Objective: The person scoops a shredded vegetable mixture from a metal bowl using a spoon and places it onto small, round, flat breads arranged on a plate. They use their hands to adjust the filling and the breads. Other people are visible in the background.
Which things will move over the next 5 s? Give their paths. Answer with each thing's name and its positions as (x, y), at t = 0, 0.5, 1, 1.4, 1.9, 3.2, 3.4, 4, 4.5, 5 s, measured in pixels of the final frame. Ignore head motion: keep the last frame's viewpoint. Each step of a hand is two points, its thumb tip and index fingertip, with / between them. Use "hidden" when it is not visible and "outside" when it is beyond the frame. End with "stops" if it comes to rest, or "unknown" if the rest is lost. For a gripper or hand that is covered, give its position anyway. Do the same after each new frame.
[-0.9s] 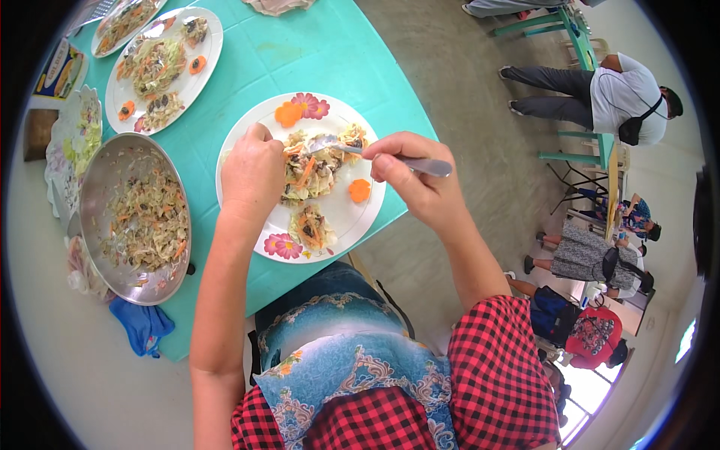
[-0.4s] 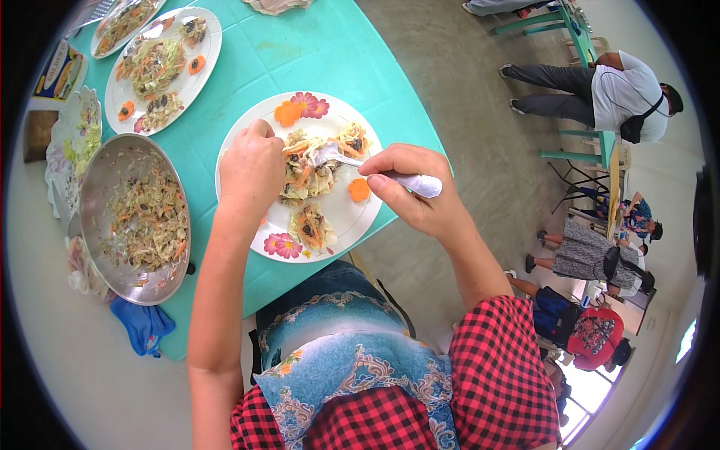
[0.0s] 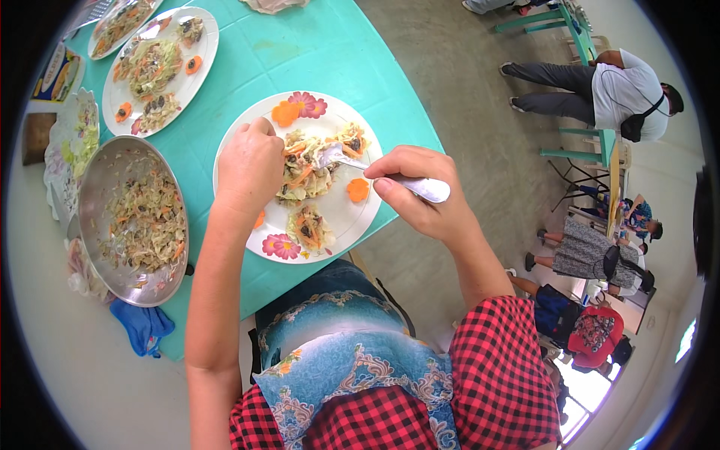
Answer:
metal spoon: (374, 169) (388, 159) (376, 146) (375, 152) (410, 170) (387, 178) (386, 178) (381, 177) (361, 206) (371, 188)
left hand: (275, 154)/(277, 151) (275, 154)/(275, 150) (273, 153)/(274, 150) (276, 149)/(276, 150) (294, 149)/(296, 144) (294, 156)/(297, 153) (293, 156)/(298, 151) (270, 187)/(265, 177) (279, 181)/(270, 177) (279, 179)/(272, 169)
right hand: (380, 185)/(373, 175) (398, 172)/(393, 167) (382, 154)/(375, 150) (382, 159)/(375, 155) (434, 182)/(418, 175) (399, 188)/(387, 182) (399, 188)/(385, 183) (392, 190)/(382, 184) (368, 226)/(366, 217) (381, 211)/(376, 201)

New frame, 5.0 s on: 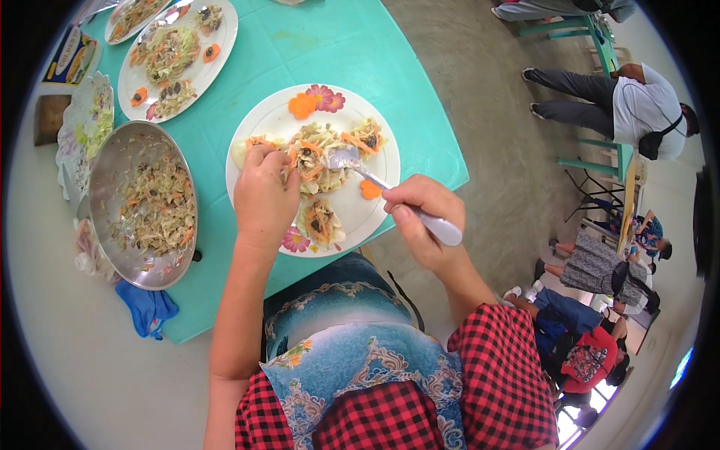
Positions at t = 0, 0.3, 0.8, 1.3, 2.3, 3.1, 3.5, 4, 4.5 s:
metal spoon: (385, 187) (404, 169) (404, 172) (401, 173) stops
left hand: (292, 171)/(286, 161) (300, 158)/(295, 147) (301, 158)/(298, 151) (309, 166)/(306, 160) (283, 176)/(279, 167) (286, 173)/(281, 170) (283, 172)/(279, 170) (294, 172)/(289, 171) (307, 175)/(298, 176)
right hand: (393, 211)/(389, 200) (415, 187)/(406, 177) (414, 191)/(405, 180) (411, 191)/(404, 182) (404, 198)/(398, 187) (404, 194)/(398, 181) stops

